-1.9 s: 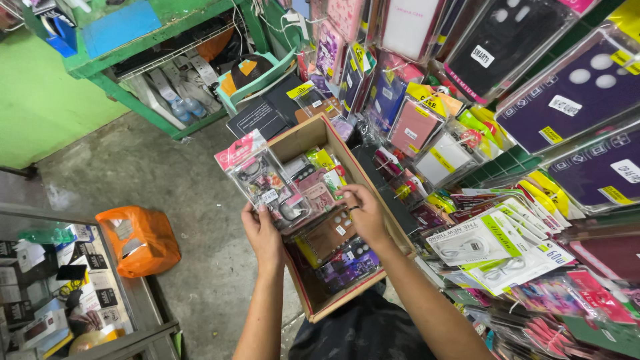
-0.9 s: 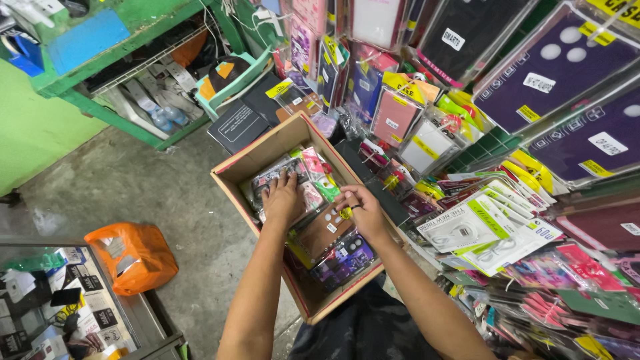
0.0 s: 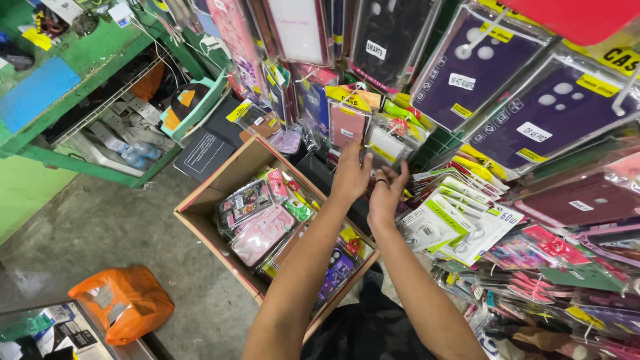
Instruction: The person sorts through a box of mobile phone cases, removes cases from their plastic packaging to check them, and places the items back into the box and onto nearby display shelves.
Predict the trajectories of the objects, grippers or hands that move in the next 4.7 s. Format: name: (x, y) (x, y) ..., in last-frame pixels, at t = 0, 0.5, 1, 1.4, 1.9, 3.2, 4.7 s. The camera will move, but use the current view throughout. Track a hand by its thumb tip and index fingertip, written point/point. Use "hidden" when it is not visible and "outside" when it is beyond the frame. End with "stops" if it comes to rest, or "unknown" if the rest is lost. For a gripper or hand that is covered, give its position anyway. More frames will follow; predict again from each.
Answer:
packaged white phone case: (386, 148) (377, 151) (344, 171) (326, 208) (306, 231) (324, 276) (324, 276)
left hand: (370, 154)/(361, 138) (367, 156)/(356, 142) (329, 172)/(324, 166) (308, 252)/(304, 226) (288, 254)/(276, 233) (311, 187)/(311, 180) (330, 141)/(326, 134)
right hand: (379, 173)/(401, 161) (377, 178)/(383, 171) (356, 183)/(358, 178) (325, 212)/(321, 196) (323, 212)/(314, 206) (342, 153)/(360, 135) (348, 156)/(350, 143)

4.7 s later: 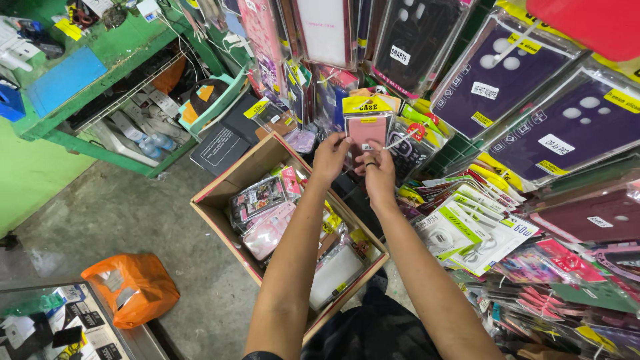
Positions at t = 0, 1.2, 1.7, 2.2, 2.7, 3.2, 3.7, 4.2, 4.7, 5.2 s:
black cartoon-print phone case: (258, 198) (258, 198) (258, 198) (258, 198) (258, 198) (258, 198) (258, 198) (258, 198) (258, 198) (254, 180)
clear plastic sleeve with pink header: (265, 195) (265, 195) (265, 195) (265, 195) (265, 195) (265, 195) (265, 195) (265, 195) (265, 195) (262, 177)
packaged plain pink phone case: (367, 134) (312, 181) (316, 224) (312, 220) (319, 229) (320, 228) (321, 232) (322, 258) (325, 245) (325, 245)
left hand: (350, 140)/(345, 133) (288, 195)/(288, 189) (294, 250)/(285, 234) (294, 237)/(285, 221) (304, 244)/(292, 221) (304, 245)/(292, 219) (291, 246)/(277, 222) (266, 241)/(252, 230) (262, 235)/(252, 227) (257, 203)/(252, 180)
right hand: (367, 156)/(369, 143) (324, 195)/(323, 196) (320, 252)/(326, 250) (312, 225)/(320, 230) (311, 236)/(317, 231) (317, 231)/(322, 225) (326, 220)/(325, 219) (323, 239)/(325, 234) (287, 245)/(288, 240) (296, 196)/(312, 184)

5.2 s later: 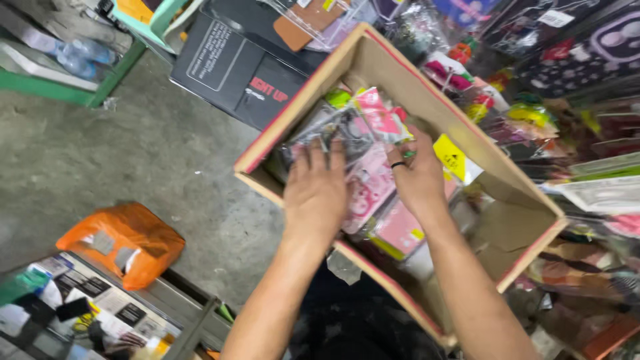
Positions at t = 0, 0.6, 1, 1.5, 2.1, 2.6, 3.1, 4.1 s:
black cartoon-print phone case: (330, 135) (315, 109) (280, 87) (189, 66) (187, 55) (185, 0) outside outside
clear plastic sleeve with pink header: (345, 130) (270, 91) (137, 6) outside outside outside outside outside
left hand: (351, 176)/(336, 139) (338, 155)/(334, 117) (265, 89)/(269, 81) (151, 41)/(156, 34) (153, 23)/(165, 31) outside/(169, 5) (151, 2)/(164, 5) (175, 48)/(171, 31)
right hand: (389, 150)/(408, 127) (388, 138)/(397, 133) (342, 80)/(352, 77) (225, 47)/(227, 43) (215, 31)/(217, 30) (216, 18)/(212, 15) (216, 33)/(213, 34) (219, 39)/(220, 40)

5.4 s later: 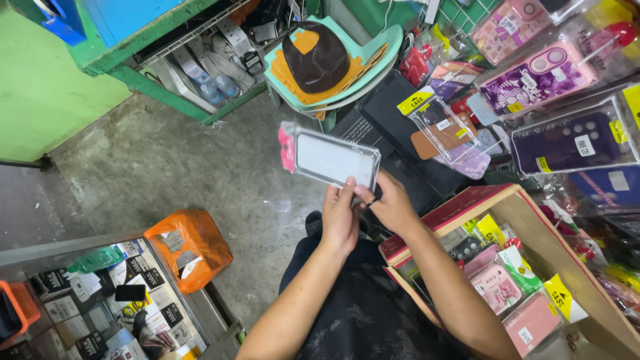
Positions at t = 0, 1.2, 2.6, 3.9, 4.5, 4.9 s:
black cartoon-print phone case: (334, 162) (368, 174) (351, 174) (344, 171) (335, 158) (328, 148)
clear plastic sleeve with pink header: (328, 160) (368, 181) (354, 182) (346, 175) (339, 164) (335, 156)
left hand: (347, 181)/(350, 177) (353, 150)/(352, 139) (323, 153)/(325, 142) (322, 160)/(326, 153) (321, 143)/(319, 134) (311, 133)/(310, 123)
right hand: (359, 189)/(362, 172) (382, 164)/(379, 155) (359, 160)/(360, 151) (348, 170)/(351, 160) (349, 164)/(353, 156) (345, 171)/(348, 162)

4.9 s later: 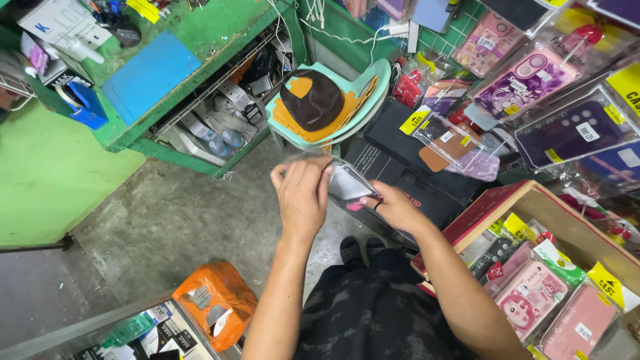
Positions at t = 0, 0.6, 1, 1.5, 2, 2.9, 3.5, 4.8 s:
black cartoon-print phone case: (344, 181) (316, 166) (343, 176) (329, 155) (340, 153) (379, 185) (358, 182) (365, 167)
clear plastic sleeve with pink header: (349, 188) (343, 191) (358, 195) (362, 199) (367, 196) (373, 194) (359, 184) (368, 159)
left hand: (330, 169)/(328, 161) (290, 146)/(286, 139) (326, 160)/(326, 145) (303, 142)/(306, 131) (319, 167)/(322, 155) (379, 228)/(389, 212) (356, 185)/(346, 154) (346, 184)/(346, 188)
right hand: (361, 201)/(362, 192) (360, 209)/(356, 199) (368, 188)/(364, 179) (371, 184)/(363, 179) (382, 176)/(372, 166) (389, 169)/(383, 160) (362, 188)/(359, 174) (376, 176)/(378, 166)

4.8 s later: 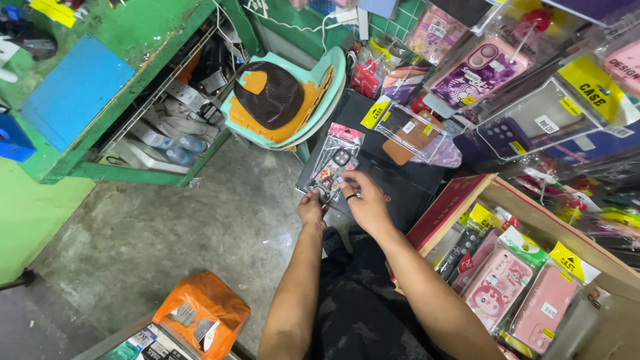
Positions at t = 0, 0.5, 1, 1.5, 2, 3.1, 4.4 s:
dark purple phone case: (497, 140) (497, 140) (497, 140) (497, 140) (497, 140) (497, 140) (518, 166)
clear plastic sleeve with yellow header: (545, 117) (545, 117) (545, 117) (545, 117) (545, 117) (545, 117) (535, 130)
left hand: (316, 189)/(317, 193) (321, 185)/(324, 200) (322, 185)/(329, 203) (336, 200)/(321, 181) (337, 200)/(321, 175) (389, 170)/(387, 163) (470, 157)/(466, 144)
right hand: (342, 185)/(343, 175) (336, 190)/(337, 179) (335, 190)/(335, 181) (335, 192)/(335, 182) (336, 192)/(335, 183) (418, 164)/(413, 156) (531, 155)/(542, 153)

